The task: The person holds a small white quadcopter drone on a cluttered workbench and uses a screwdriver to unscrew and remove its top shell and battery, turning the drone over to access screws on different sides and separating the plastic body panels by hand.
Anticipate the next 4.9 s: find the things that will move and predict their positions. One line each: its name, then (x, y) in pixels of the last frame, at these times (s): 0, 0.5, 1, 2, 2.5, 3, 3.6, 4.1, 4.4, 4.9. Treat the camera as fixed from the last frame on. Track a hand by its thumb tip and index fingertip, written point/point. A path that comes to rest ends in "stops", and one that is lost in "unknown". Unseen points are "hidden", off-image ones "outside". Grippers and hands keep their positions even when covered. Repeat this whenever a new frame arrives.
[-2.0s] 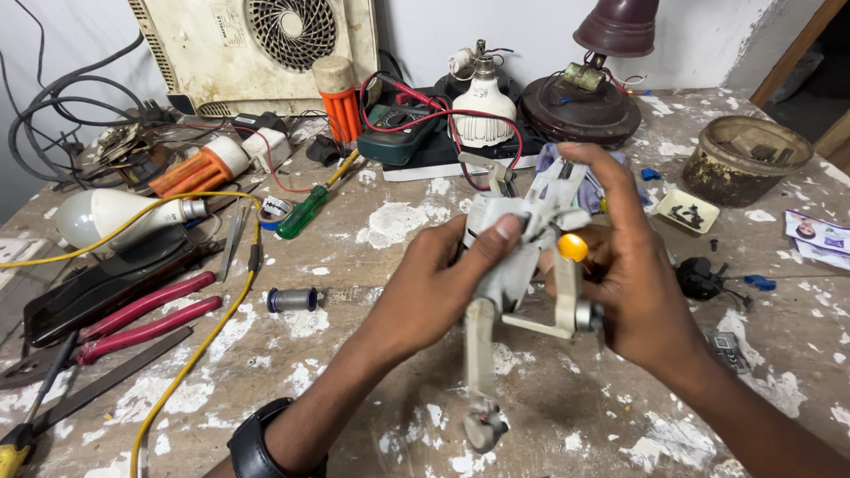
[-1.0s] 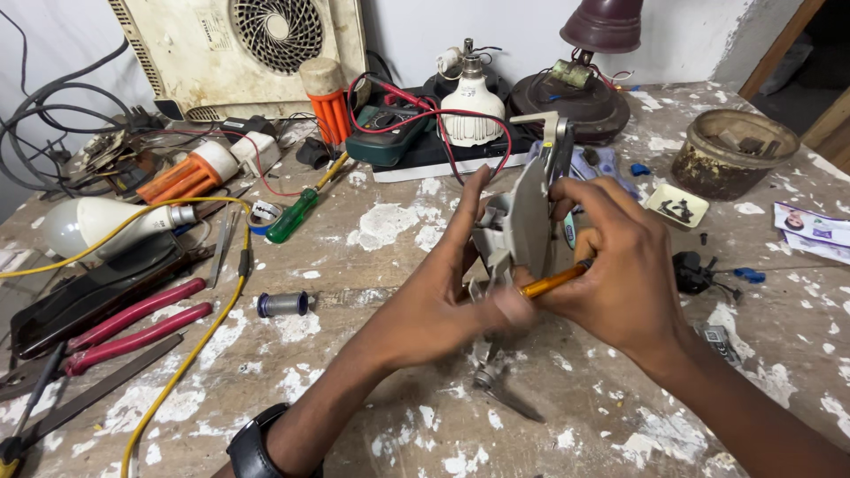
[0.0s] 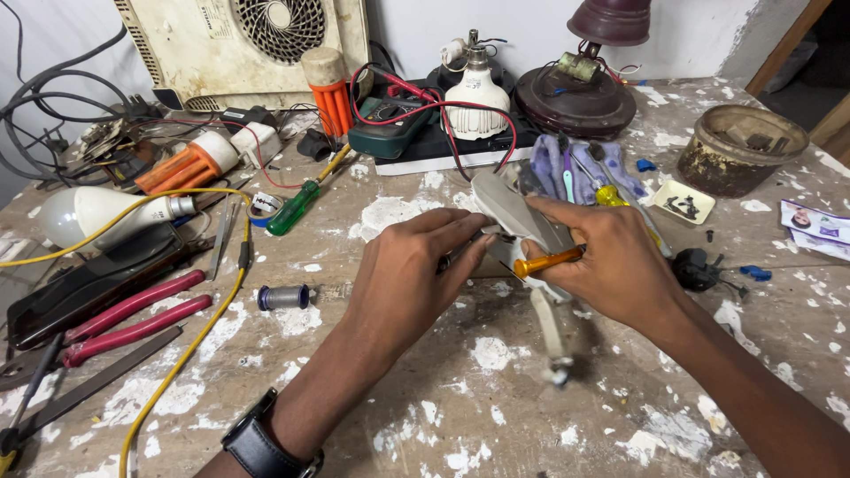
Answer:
white quadcopter drone: (515, 226) (513, 237) (521, 251) (514, 257) (507, 252) (504, 254) (523, 244) (489, 223) (476, 214) (471, 219)
orange precision screwdriver: (550, 260) (553, 264) (661, 199) (599, 221) (572, 249) (573, 274) (585, 273) (560, 248) (508, 235) (506, 241)
left hand: (483, 246)/(482, 224) (489, 255)/(477, 231) (483, 240)/(476, 236) (491, 228)/(478, 233) (488, 228)/(467, 226) (484, 232)/(459, 228) (519, 257)/(517, 231) (479, 235)/(449, 194) (458, 223)/(438, 204) (458, 223)/(452, 197)
right hand: (534, 259)/(538, 202) (529, 274)/(525, 206) (619, 179)/(601, 211) (570, 237)/(572, 238) (554, 269)/(540, 257) (549, 294)/(541, 270) (562, 297)/(558, 270) (543, 255)/(536, 227) (538, 270)/(520, 236) (518, 258)/(509, 243)

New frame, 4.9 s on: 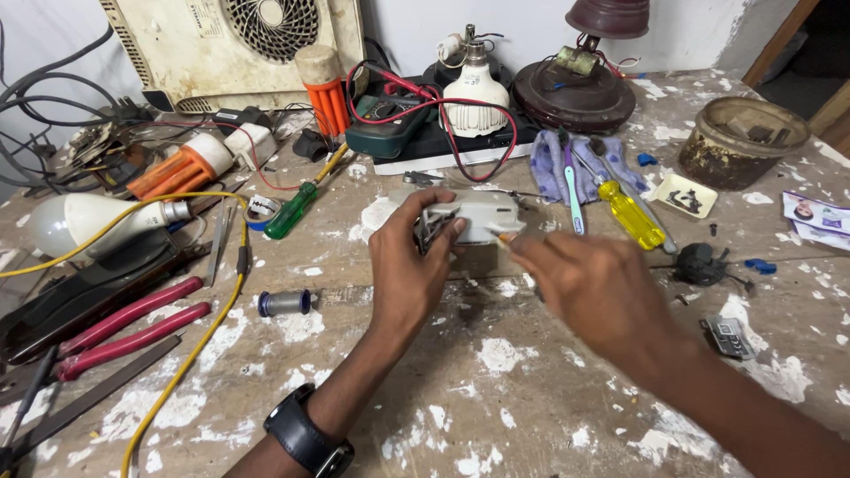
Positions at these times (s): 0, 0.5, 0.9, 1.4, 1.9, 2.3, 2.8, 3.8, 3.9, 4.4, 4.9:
white quadcopter drone: (473, 218) (477, 215) (483, 223) (487, 223) (475, 219) (475, 213) (489, 221) (479, 218) (481, 217) (500, 194) (538, 183)
orange precision screwdriver: (509, 239) (507, 245) (522, 244) (542, 263) (511, 263) (525, 269) (497, 248) (568, 231) (572, 225) (612, 161) (618, 151)
left hand: (460, 222)/(452, 195) (461, 222)/(454, 199) (467, 227)/(461, 207) (476, 226)/(469, 210) (460, 228)/(454, 213) (462, 225)/(460, 208) (471, 233)/(466, 210) (465, 226)/(424, 189) (471, 222)/(430, 185) (409, 194)/(406, 176) (430, 206)/(437, 180)
right hand: (521, 256)/(512, 241) (517, 270)/(517, 252) (542, 264)/(536, 244) (529, 267)/(540, 265) (517, 281)/(524, 254) (520, 270)/(512, 251) (509, 278)/(506, 244) (530, 264)/(539, 224) (538, 258)/(541, 221) (577, 199)/(580, 186) (636, 161)/(625, 178)

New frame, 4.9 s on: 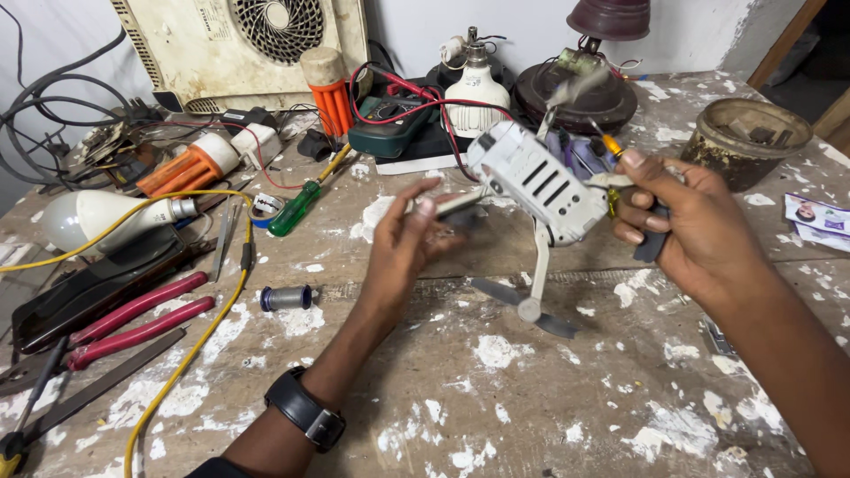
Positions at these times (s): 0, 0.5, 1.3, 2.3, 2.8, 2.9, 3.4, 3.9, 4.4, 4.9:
white quadcopter drone: (538, 183) (505, 220) (489, 270) (501, 265) stops
orange precision screwdriver: (618, 151) (572, 208) (593, 213) (592, 262) (577, 274) (573, 277) (567, 272) (611, 238) (586, 263) (577, 264)
left hand: (430, 205)/(439, 180) (415, 204)/(432, 209) (420, 214)/(416, 244) (491, 347)/(503, 228) (491, 349)/(502, 232) stops
right hand: (636, 161)/(624, 178) (576, 223)/(569, 240) (598, 190)/(589, 230) (613, 240)/(590, 276) (569, 271)/(556, 292) (555, 277)/(556, 294) (550, 272)/(548, 284) (615, 222)/(586, 241) (584, 233)/(585, 274) (566, 242)/(564, 272)

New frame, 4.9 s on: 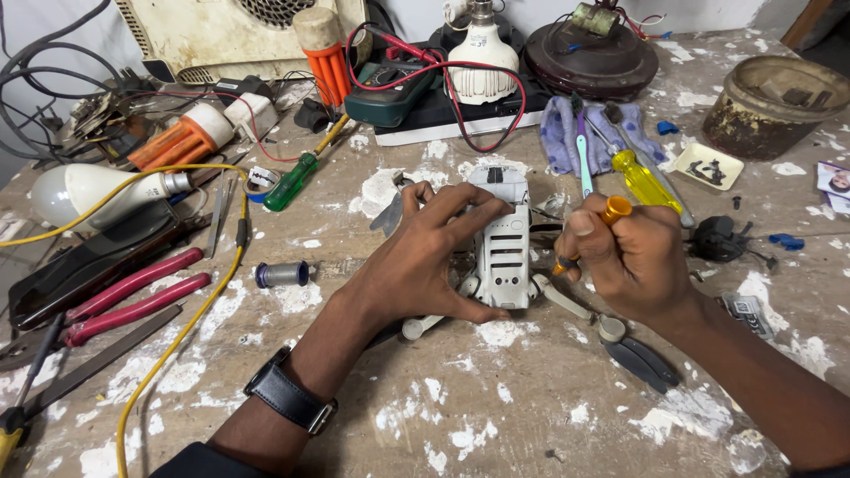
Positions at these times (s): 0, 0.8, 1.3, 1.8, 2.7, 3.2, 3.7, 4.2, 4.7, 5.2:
orange precision screwdriver: (587, 239) (611, 233) (589, 269) (582, 275) (558, 266) (542, 223) (551, 220) (572, 273) (566, 280) (565, 303)
left hand: (495, 327)/(503, 207) (491, 321)/(510, 209) (495, 324)/(513, 210) (491, 321)/(508, 208) (492, 317)/(502, 201) (495, 292)/(485, 196) (500, 291)/(490, 200) (498, 314)/(493, 197) (494, 311)/(496, 200) (491, 314)/(497, 200)
right hand: (576, 216)/(573, 248) (617, 200)/(597, 247) (568, 255)/(567, 278) (550, 275)/(562, 279) (525, 285)/(536, 272) (536, 240)/(525, 234) (536, 237)/(538, 236) (547, 315)/(540, 288) (567, 304)/(543, 282) (550, 330)/(547, 290)

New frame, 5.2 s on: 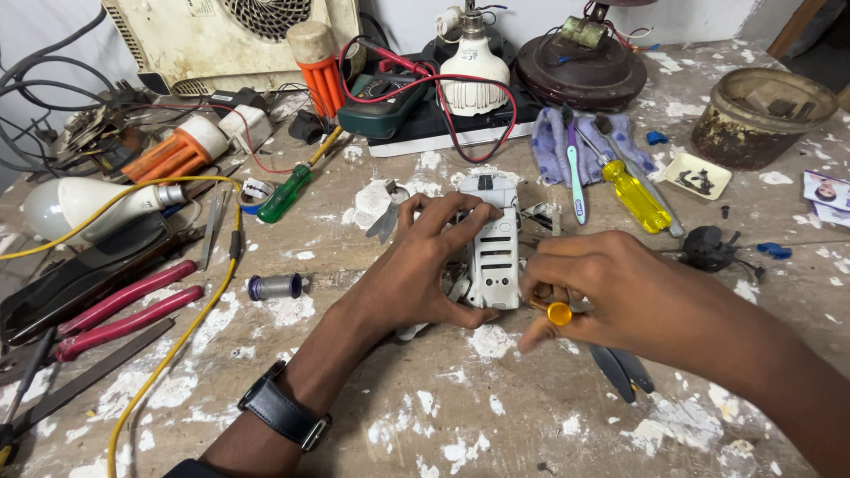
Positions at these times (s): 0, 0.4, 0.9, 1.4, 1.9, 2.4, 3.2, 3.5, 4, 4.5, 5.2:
white quadcopter drone: (493, 244) (488, 241) (493, 244) (497, 248) (496, 249) (501, 244) (514, 236) (519, 240) (523, 242) (525, 250) (526, 259)
orange precision screwdriver: (558, 312) (557, 326) (593, 247) (556, 244) (560, 244) (568, 247) (576, 242) (567, 257) (597, 233) (604, 215) (598, 203)
left hand: (485, 323)/(490, 210) (479, 322)/(485, 209) (479, 327)/(489, 212) (479, 334)/(498, 224) (480, 334)/(493, 214) (491, 327)/(497, 215) (523, 323)/(517, 207) (518, 330)/(531, 212) (523, 335)/(529, 209) (522, 354)/(518, 197) (505, 353)/(519, 229)
right hand: (543, 339)/(540, 299) (588, 328)/(543, 316) (576, 262)/(550, 264) (558, 249)/(543, 251) (558, 247)/(551, 245) (565, 241)/(559, 244) (579, 240)/(570, 234) (566, 261)/(560, 253) (591, 218)/(582, 222) (586, 193)/(585, 208) (575, 230)/(564, 233)

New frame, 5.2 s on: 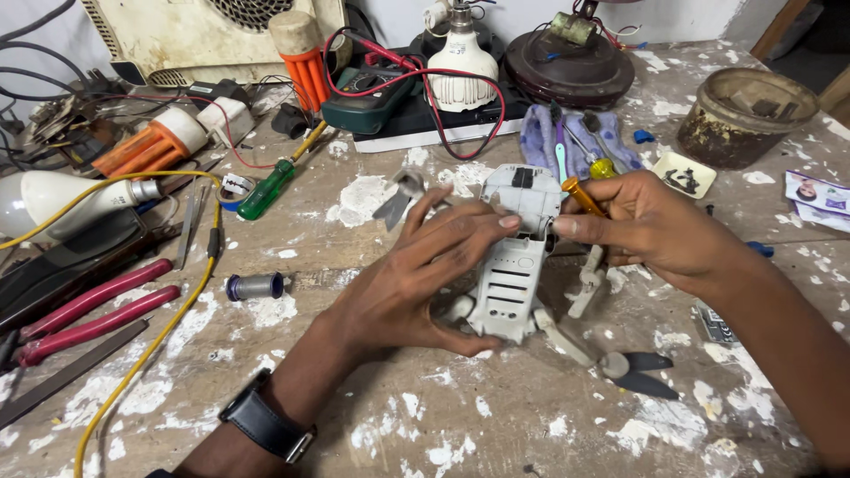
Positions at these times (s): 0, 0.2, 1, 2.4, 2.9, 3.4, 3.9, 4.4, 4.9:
white quadcopter drone: (514, 258) (507, 244) (475, 242) (479, 274) stops
orange precision screwdriver: (586, 202) (584, 194) (555, 212) (549, 250) (546, 250) (540, 253) (541, 240) (537, 241) (545, 245)
left hand: (493, 352)/(507, 228) (482, 345)/(512, 209) (480, 286)/(456, 190) (475, 328)/(484, 228) (475, 329)/(482, 230) (477, 327)/(481, 229) (487, 300)/(472, 264) (491, 299)/(470, 267) (493, 297)/(470, 263)
right hand: (563, 229)/(552, 231) (559, 225)/(556, 226) (531, 226)/(532, 241) (534, 260)/(535, 254) (529, 266)/(532, 257) (521, 284)/(530, 266) (523, 253)/(536, 216) (534, 250)/(537, 222) (565, 251)/(549, 245)

